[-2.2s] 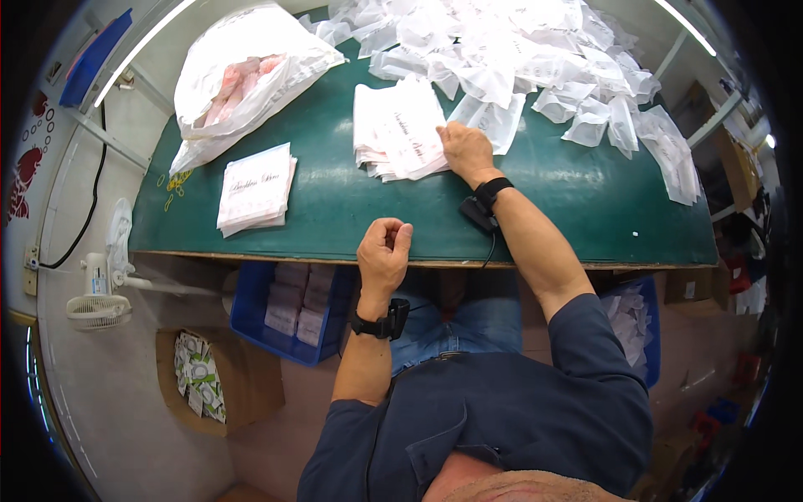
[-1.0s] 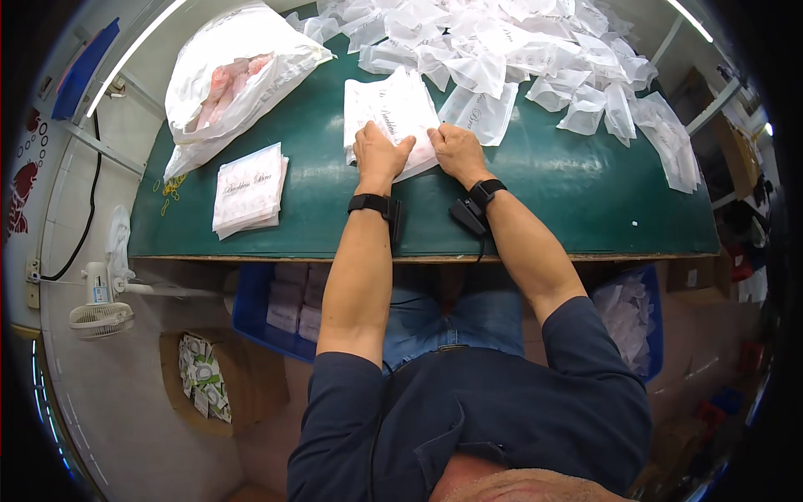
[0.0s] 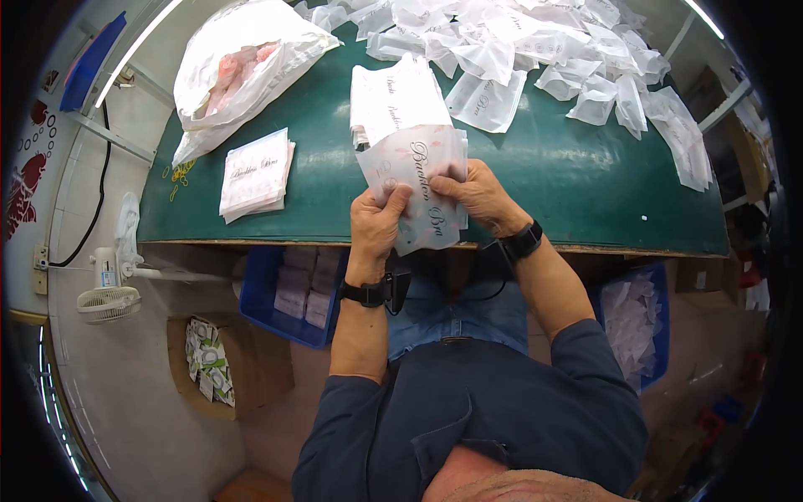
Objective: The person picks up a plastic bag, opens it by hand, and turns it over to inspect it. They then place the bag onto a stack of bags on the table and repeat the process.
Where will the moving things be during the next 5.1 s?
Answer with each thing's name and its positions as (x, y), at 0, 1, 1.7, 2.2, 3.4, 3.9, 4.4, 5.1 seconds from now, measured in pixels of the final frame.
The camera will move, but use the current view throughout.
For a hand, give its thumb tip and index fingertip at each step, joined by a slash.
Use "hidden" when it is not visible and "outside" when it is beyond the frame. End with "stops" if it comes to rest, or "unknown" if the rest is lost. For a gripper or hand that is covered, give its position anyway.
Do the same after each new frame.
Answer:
frosted printed plastic bag: (418, 183) (421, 239) (406, 261) (416, 267) (426, 272) (395, 247) (404, 259) (410, 209)
left hand: (404, 188)/(408, 192) (410, 226)/(416, 220) (369, 243)/(383, 244) (383, 250)/(392, 253) (398, 251)/(403, 257) (350, 235)/(363, 239) (346, 244)/(358, 241) (416, 259)/(417, 241)
right hand: (429, 182)/(427, 189) (416, 235)/(435, 236) (433, 250)/(447, 258) (428, 248)/(442, 252) (428, 251)/(438, 246) (432, 269)/(434, 252) (447, 250)/(452, 251) (429, 219)/(426, 232)

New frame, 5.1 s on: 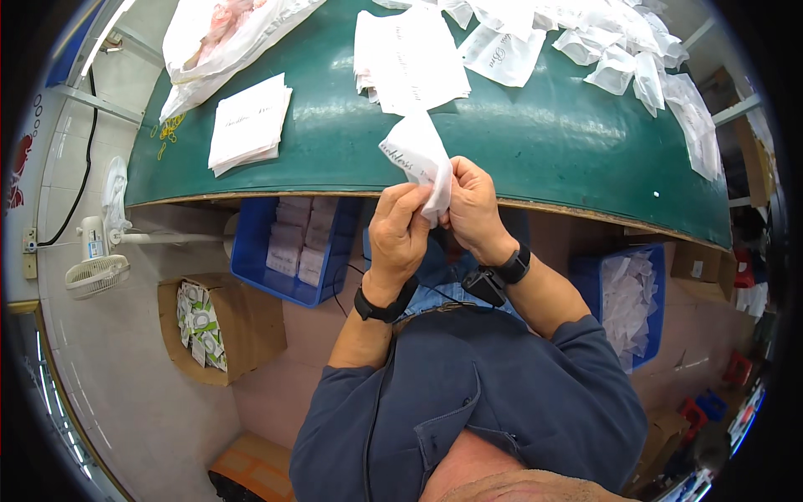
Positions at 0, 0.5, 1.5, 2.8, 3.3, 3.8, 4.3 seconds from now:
frosted printed plastic bag: (419, 156) (419, 168) (429, 211) (399, 223) (411, 191) (432, 193) (384, 146)
left hand: (425, 209)/(427, 189) (427, 206)/(433, 201) (399, 206)/(395, 200) (357, 206)/(369, 207) (355, 190)/(369, 191) (398, 200)/(401, 203) (343, 187)/(352, 187)
right hand: (440, 167)/(436, 181) (427, 175)/(419, 182) (447, 196)/(458, 207) (453, 156)/(443, 167) (458, 150)/(460, 161) (445, 127)/(462, 115) (450, 137)/(450, 136)

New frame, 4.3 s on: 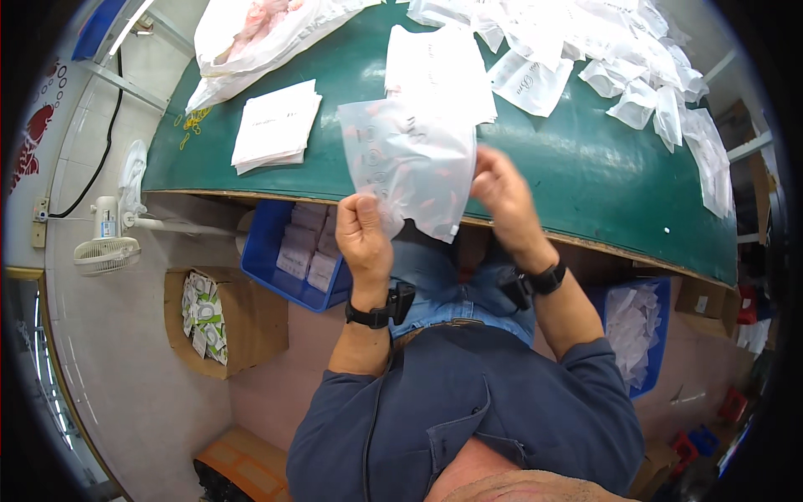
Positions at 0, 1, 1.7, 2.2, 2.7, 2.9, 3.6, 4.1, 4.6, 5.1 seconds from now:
frosted printed plastic bag: (412, 166) (429, 167) (368, 171) (269, 120) stops
frosted printed plastic bag: (440, 72) (440, 72) (440, 72) (440, 72) (440, 72) (440, 72) (448, 103) (462, 140) (466, 181) (472, 191)
left hand: (365, 199)/(374, 200) (387, 205)/(389, 208) (324, 181)/(333, 182) (245, 138)/(249, 143) (252, 146)/(242, 150) (264, 141)/(251, 146) (399, 112)/(395, 114) (431, 140)/(439, 136) (434, 161)/(439, 162) (450, 174)/(446, 167)
right hand: (475, 161)/(475, 160) (475, 183)/(483, 190) (443, 177)/(440, 178) (424, 179)/(422, 177) (438, 152)/(439, 149) (476, 101)/(489, 100) (483, 119)/(495, 128) (505, 155)/(507, 156) (487, 163)/(481, 167) (475, 177)/(474, 167)

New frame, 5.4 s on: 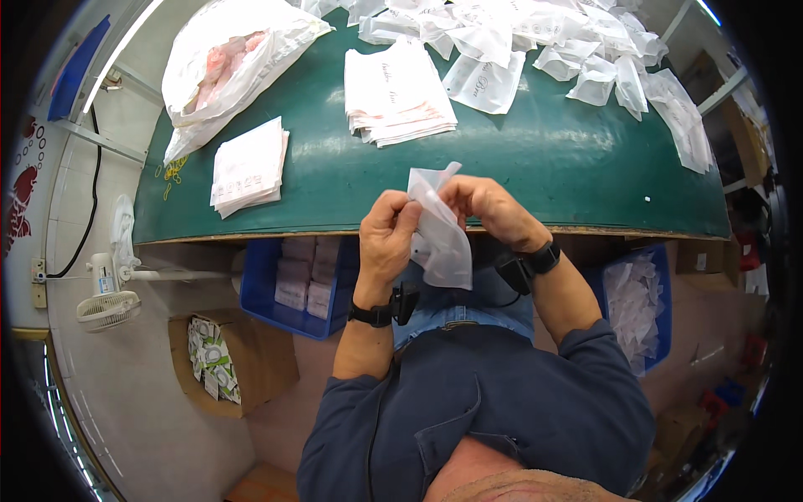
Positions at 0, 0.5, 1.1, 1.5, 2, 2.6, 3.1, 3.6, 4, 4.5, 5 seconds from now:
frosted printed plastic bag: (438, 226) (422, 230) (425, 245) (395, 211) (403, 185) (414, 178) (407, 174) (423, 187) (430, 234) (421, 237) (431, 236)
left hand: (419, 207)/(419, 208) (395, 217)/(402, 218) (393, 222)/(395, 225) (378, 203)/(392, 201) (380, 217)/(393, 219) (373, 210)/(391, 211) (384, 215)/(390, 217) (388, 244)/(393, 237) (364, 212)/(393, 209) (354, 221)/(362, 222) (379, 218)/(386, 222)
right hand: (443, 206)/(436, 206) (428, 214)/(440, 222) (441, 219)/(454, 234) (425, 222)/(431, 227) (433, 214)/(444, 221) (448, 198)/(443, 214) (439, 213)/(442, 221) (448, 166)/(453, 173) (448, 213)/(454, 213) (451, 212)/(458, 214) (458, 182)/(461, 198)

